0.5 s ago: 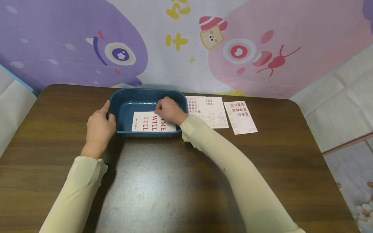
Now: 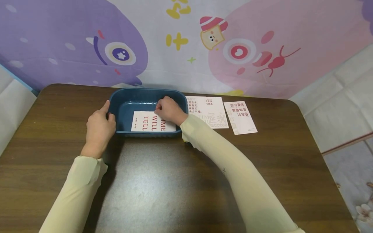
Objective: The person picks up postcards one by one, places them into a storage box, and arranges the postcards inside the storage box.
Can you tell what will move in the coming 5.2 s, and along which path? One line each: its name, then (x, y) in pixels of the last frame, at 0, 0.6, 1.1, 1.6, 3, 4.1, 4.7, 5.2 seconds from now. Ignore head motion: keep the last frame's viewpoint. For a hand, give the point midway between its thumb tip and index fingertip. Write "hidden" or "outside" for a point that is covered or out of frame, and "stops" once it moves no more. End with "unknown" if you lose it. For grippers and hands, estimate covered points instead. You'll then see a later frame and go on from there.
right hand: (157, 112) (156, 109) (160, 104) (165, 102) (189, 97) (217, 102) (232, 107) (241, 111)

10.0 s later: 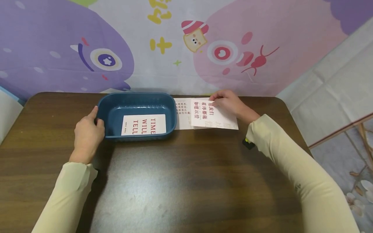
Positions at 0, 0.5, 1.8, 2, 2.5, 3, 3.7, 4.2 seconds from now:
white postcard with three lines of large red Chinese text: (214, 113) (209, 112) (199, 110) (197, 110) (191, 110) (185, 109) (177, 109) (169, 110)
right hand: (209, 102) (203, 100) (194, 98) (192, 98) (187, 98) (181, 97) (173, 97) (165, 97)

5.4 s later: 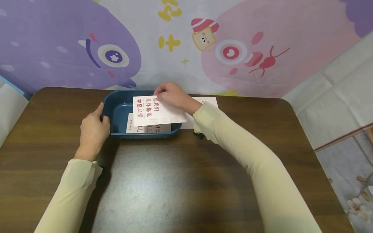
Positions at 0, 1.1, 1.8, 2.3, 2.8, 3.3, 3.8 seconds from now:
white postcard with three lines of large red Chinese text: (159, 110) (148, 113) (149, 120) stops
right hand: (156, 97) (147, 101) (148, 107) (149, 111) (148, 112) (148, 113) (148, 107)

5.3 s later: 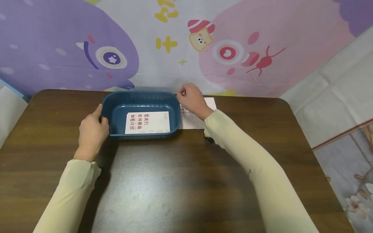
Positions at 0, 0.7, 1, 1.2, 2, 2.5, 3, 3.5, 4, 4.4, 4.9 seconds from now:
white postcard with two short lines of red Chinese text: (210, 105) (210, 105) (210, 105) (210, 105) (210, 105) (210, 105) (210, 105) (207, 113) (207, 113) (210, 113) (221, 111)
right hand: (178, 96) (194, 100) (200, 102) (202, 103) (211, 107) (212, 109) (211, 111) (210, 110) (214, 107) (220, 106) (228, 105)

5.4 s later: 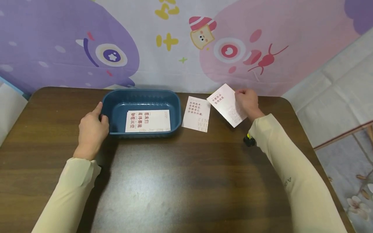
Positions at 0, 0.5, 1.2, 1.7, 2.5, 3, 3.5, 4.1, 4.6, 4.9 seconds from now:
white postcard with two short lines of red Chinese text: (228, 106) (218, 108) (204, 112) (195, 110) (184, 110) (177, 110) (171, 110) (163, 109) (157, 111) (155, 112)
right hand: (232, 96) (216, 94) (196, 97) (185, 96) (174, 96) (169, 96) (162, 95) (155, 96) (150, 97) (148, 98)

